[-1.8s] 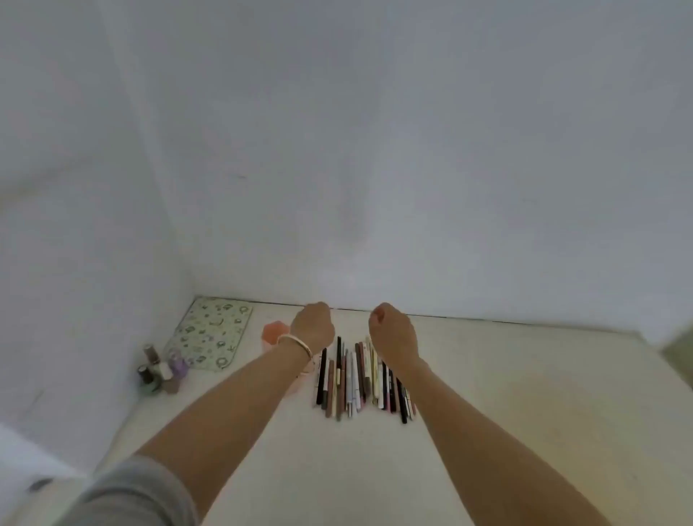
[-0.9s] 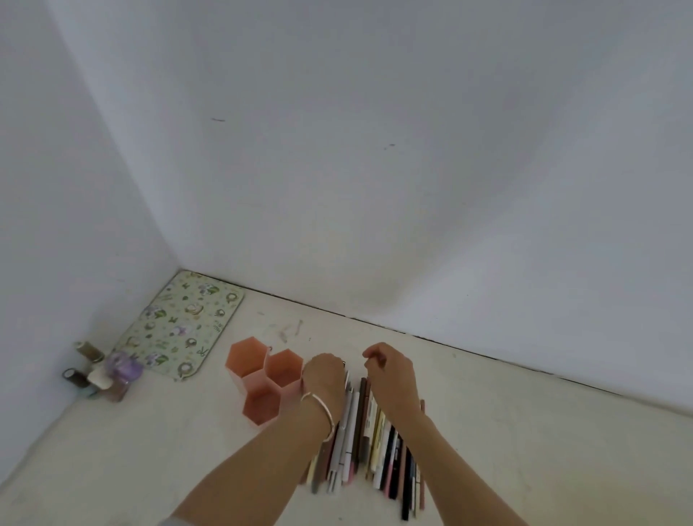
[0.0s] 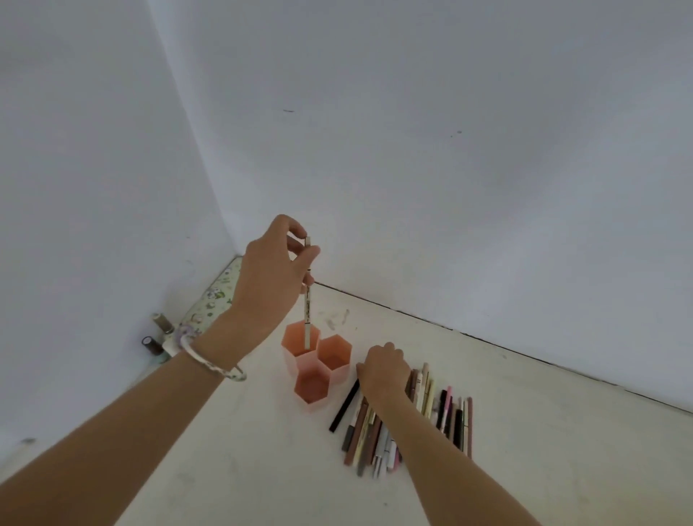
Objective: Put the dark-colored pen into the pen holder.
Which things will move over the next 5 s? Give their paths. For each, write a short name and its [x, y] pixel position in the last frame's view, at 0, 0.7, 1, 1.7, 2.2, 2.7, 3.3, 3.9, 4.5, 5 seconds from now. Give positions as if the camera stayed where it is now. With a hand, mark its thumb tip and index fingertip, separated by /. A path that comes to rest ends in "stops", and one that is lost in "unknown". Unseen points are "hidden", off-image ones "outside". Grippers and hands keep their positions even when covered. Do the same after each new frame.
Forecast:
beige and gold pen: [307, 297] [287, 332] stops
short black pen: [345, 403] [343, 309] [311, 340] stops
white pen with gray cap: [353, 421] [353, 421] [353, 421] [362, 373] [369, 337] [281, 274] hidden hidden hidden hidden
black pen with white end: [382, 374] [382, 374] [382, 374] [382, 374] [382, 374] [389, 341] [312, 317] hidden hidden hidden
rose-brown pen: [356, 432] [356, 432] [356, 432] [356, 432] [356, 432] [356, 432] [356, 432] [347, 377] [335, 309] [279, 293]
pale yellow pen: [363, 436] [363, 436] [363, 436] [363, 436] [363, 436] [363, 436] [363, 436] [363, 436] [363, 436] [396, 320]
left hand: [314, 244]/[306, 236] [272, 308]/[266, 293] [271, 324]/[280, 322] [365, 371]/[371, 370] [373, 289]/[378, 280] [264, 241]/[262, 225] [247, 300]/[264, 288] [355, 393]/[360, 380] [340, 295]/[335, 262] [285, 298]/[278, 263]
right hand: [363, 361]/[374, 361] [369, 290]/[372, 276] [319, 327]/[316, 319] [436, 344]/[429, 323] [403, 343]/[400, 333] [409, 307]/[404, 310] [330, 303]/[323, 294] [436, 331]/[428, 318] [371, 392]/[370, 380] [403, 308]/[415, 282]

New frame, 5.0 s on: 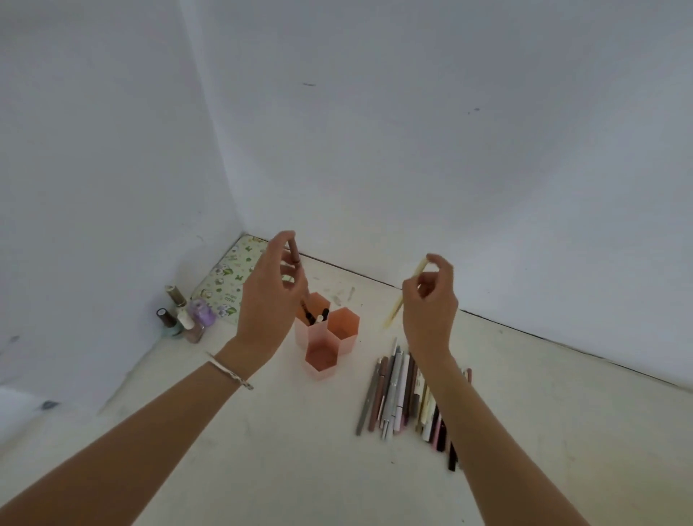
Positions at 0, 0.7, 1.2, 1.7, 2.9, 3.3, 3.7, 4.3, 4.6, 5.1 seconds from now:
pale yellow pen: [405, 293] [339, 300] [298, 305] [298, 305] hidden hidden hidden hidden hidden hidden
gray pen: [368, 398] [368, 398] hidden hidden [281, 271] [293, 293] hidden hidden hidden hidden
slim gray and silver pen: [388, 380] [388, 380] [388, 380] [388, 380] [389, 340] [376, 254] [321, 299] hidden hidden hidden
rose-brown pen: [379, 394] [379, 394] [379, 394] [379, 394] [379, 394] [379, 394] [379, 394] [386, 337] [366, 295] [291, 279]
slim gray and silver pen: hidden hidden hidden hidden [380, 392] [380, 392] [380, 392] [380, 392] [380, 392] [392, 274]
left hand: [300, 270]/[295, 236] [321, 308]/[334, 312] [365, 369]/[371, 349] [376, 373]/[372, 352] [279, 263]/[257, 221] [294, 293]/[289, 273] [302, 354]/[314, 354] [374, 362]/[383, 323] [370, 295]/[363, 238] [295, 280]/[280, 239]
right hand: [412, 281]/[424, 256] [339, 298]/[333, 291] [439, 312]/[433, 292] [422, 315]/[415, 302] [393, 314]/[398, 314] [419, 227]/[423, 217] [329, 292]/[326, 285] [424, 318]/[416, 310] [382, 340]/[387, 328] [429, 247]/[430, 238]

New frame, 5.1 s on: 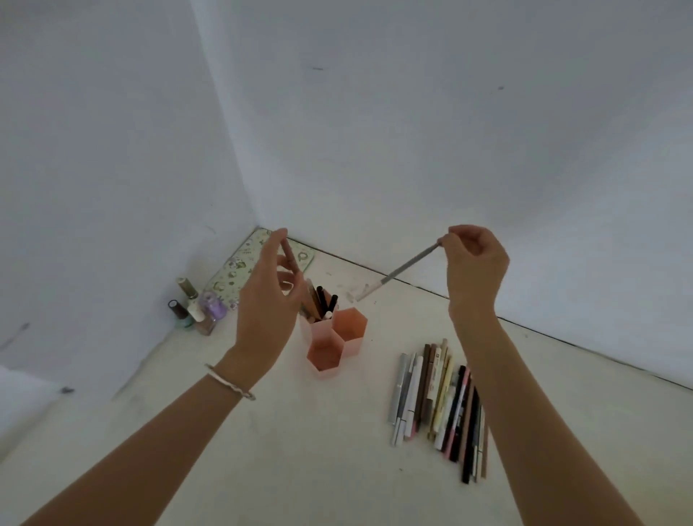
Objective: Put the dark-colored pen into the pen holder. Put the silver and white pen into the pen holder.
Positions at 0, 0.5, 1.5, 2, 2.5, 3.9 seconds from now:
slim gray and silver pen: [398, 270] [321, 302] hidden hidden hidden hidden
silver and white pen: [398, 388] [401, 368] [406, 334] [332, 276] [325, 307] hidden
white pen: [412, 396] [412, 396] [412, 396] [426, 332] [366, 271] hidden
slim gray and silver pen: [404, 398] [404, 398] [404, 398] [404, 398] [404, 398] [322, 279]
white pen: hidden hidden hidden [402, 408] [402, 408] [405, 344]
left hand: [302, 274]/[287, 231] [257, 265]/[271, 251] [406, 340]/[396, 308] [331, 266]/[315, 228] [285, 292]/[296, 279] [326, 267]/[335, 274]
right hand: [445, 242]/[447, 232] [335, 285]/[332, 279] [437, 350]/[432, 338] [424, 331]/[424, 316] [379, 255]/[394, 242] [408, 333]/[409, 314]

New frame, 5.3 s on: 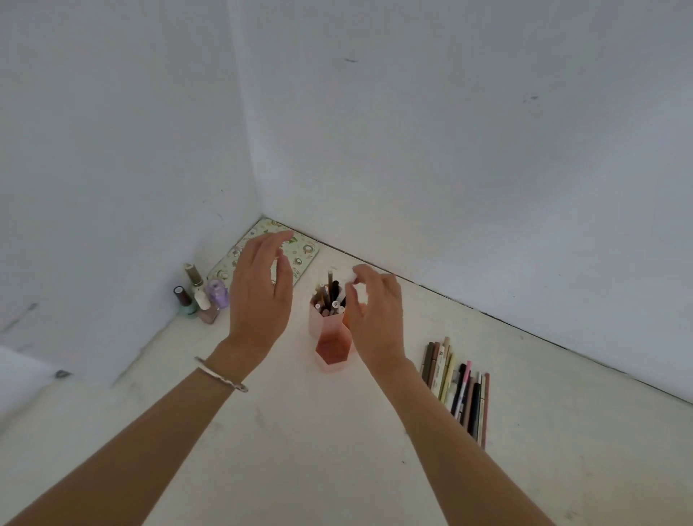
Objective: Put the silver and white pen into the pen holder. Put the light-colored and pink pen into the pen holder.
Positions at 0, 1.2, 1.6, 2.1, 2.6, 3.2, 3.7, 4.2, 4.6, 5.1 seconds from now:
dark brown pen: [428, 363] [450, 307] [425, 283] [366, 289] [366, 297] [366, 306] stops
thin dusty-pink pencil: [485, 410] [485, 410] [493, 415] [464, 304] [393, 317] stops
slim gold-banded pen: hidden [421, 390] [421, 390] [421, 390] hidden hidden [447, 319] [398, 267] [369, 281] [361, 288]
champagne pen: hidden hidden [489, 439] [489, 439] [489, 439] [489, 439] [489, 439] [495, 404] [473, 315] [380, 312]
left hand: [277, 256]/[288, 235] [454, 312]/[445, 289] [425, 287]/[417, 233] [364, 296]/[364, 279] [389, 285]/[403, 272] [430, 371]/[418, 365] [453, 303]/[450, 289] [400, 254]/[390, 200] [368, 288]/[377, 266] [369, 292]/[385, 279]
right hand: [350, 287]/[350, 272] [491, 396]/[493, 390] [496, 394]/[494, 400] [481, 293]/[512, 277] [406, 309]/[413, 281] [550, 403]/[558, 371] [492, 406]/[489, 392] [504, 385]/[520, 367] [489, 307]/[526, 285] [399, 314]/[405, 292]

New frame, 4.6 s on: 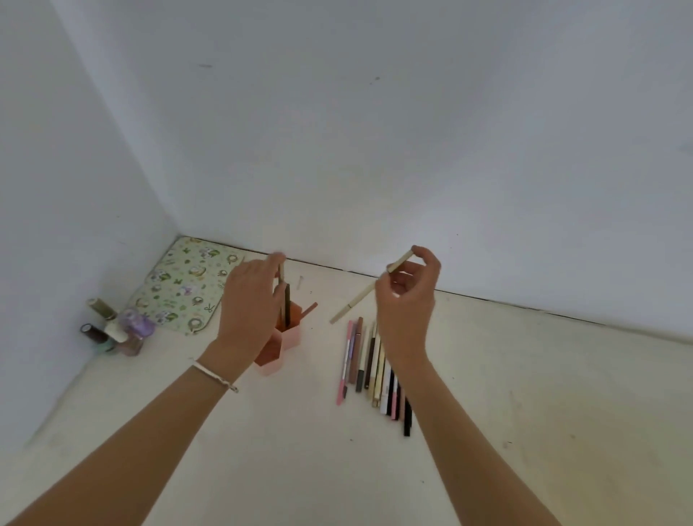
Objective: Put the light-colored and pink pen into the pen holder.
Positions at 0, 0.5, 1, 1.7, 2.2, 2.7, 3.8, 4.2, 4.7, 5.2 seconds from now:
slim gold-banded pen: [281, 277] [276, 285] [270, 294] [270, 294] hidden hidden hidden hidden hidden hidden
champagne pen: [371, 286] [300, 304] [300, 304] [300, 304] [300, 304] hidden hidden hidden hidden hidden
pink and silver pen: [345, 362] [345, 362] [345, 362] [363, 300] [266, 253] [272, 289] [272, 289] [272, 289] [272, 289] hidden
slim gray and silver pen: [422, 376] [422, 376] [422, 376] [414, 363] [390, 280] hidden [296, 302] hidden hidden hidden
slim lilac pen: [355, 365] [355, 365] [355, 365] [355, 365] [355, 365] hidden [372, 298] [283, 238] hidden hidden
long black pen: [408, 414] [408, 414] [408, 414] [408, 414] [408, 414] [408, 414] [472, 375] [431, 298] [323, 290] [296, 300]
left hand: [281, 283]/[285, 261] [268, 286]/[282, 270] [343, 344]/[340, 336] [365, 292]/[352, 243] [274, 266]/[267, 233] [237, 279]/[248, 255] [371, 306]/[370, 288] [295, 248]/[274, 204] [248, 286]/[250, 268] [318, 286]/[329, 271]
right hand: [387, 276]/[411, 249] [313, 302]/[315, 280] [465, 326]/[464, 302] [416, 363]/[415, 369] [406, 268]/[431, 247] [290, 306]/[291, 290] [474, 371]/[488, 359] [443, 285]/[457, 263] [329, 283]/[341, 262] [381, 291]/[376, 272]

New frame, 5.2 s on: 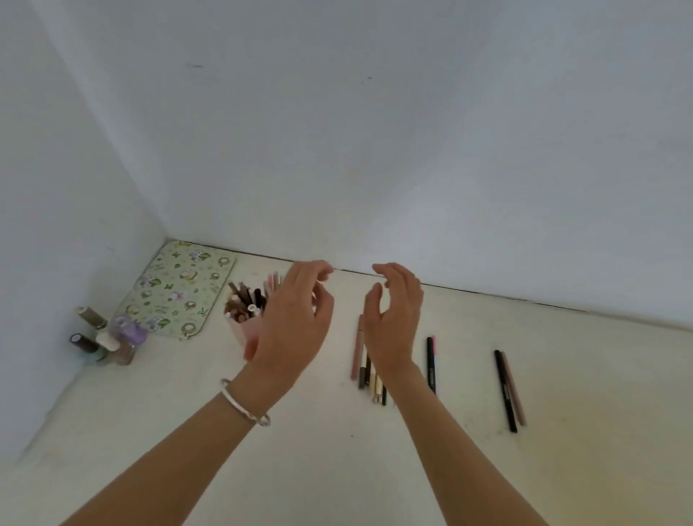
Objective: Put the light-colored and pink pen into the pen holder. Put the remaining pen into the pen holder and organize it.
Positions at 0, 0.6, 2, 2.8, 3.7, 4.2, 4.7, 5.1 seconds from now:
long black pen: [293, 300] [268, 310] hidden hidden hidden hidden hidden hidden
rose-brown pen: [357, 347] [365, 334] [273, 307] hidden hidden hidden hidden hidden
pink and silver pen: [435, 358] [435, 358] [354, 292] hidden hidden hidden hidden hidden
cream pen with gray cap: [366, 356] [366, 356] [366, 356] [366, 356] [366, 295] [265, 276] [272, 314] [272, 314]
long black pen: [431, 367] [431, 367] [431, 367] [431, 367] [438, 358] [416, 287] [317, 288] [286, 308]
left hand: [318, 286]/[328, 270] [362, 342]/[355, 337] [267, 309]/[262, 299] [346, 330]/[352, 320] [367, 298]/[365, 285] [276, 283]/[256, 245] [246, 305]/[244, 280] [222, 301]/[224, 271]
right hand: [380, 287]/[374, 269] [487, 331]/[481, 309] [364, 283]/[390, 253] [406, 293]/[411, 264] [442, 363]/[450, 346] [418, 290]/[450, 254] [316, 291]/[343, 257] [288, 315]/[290, 296]

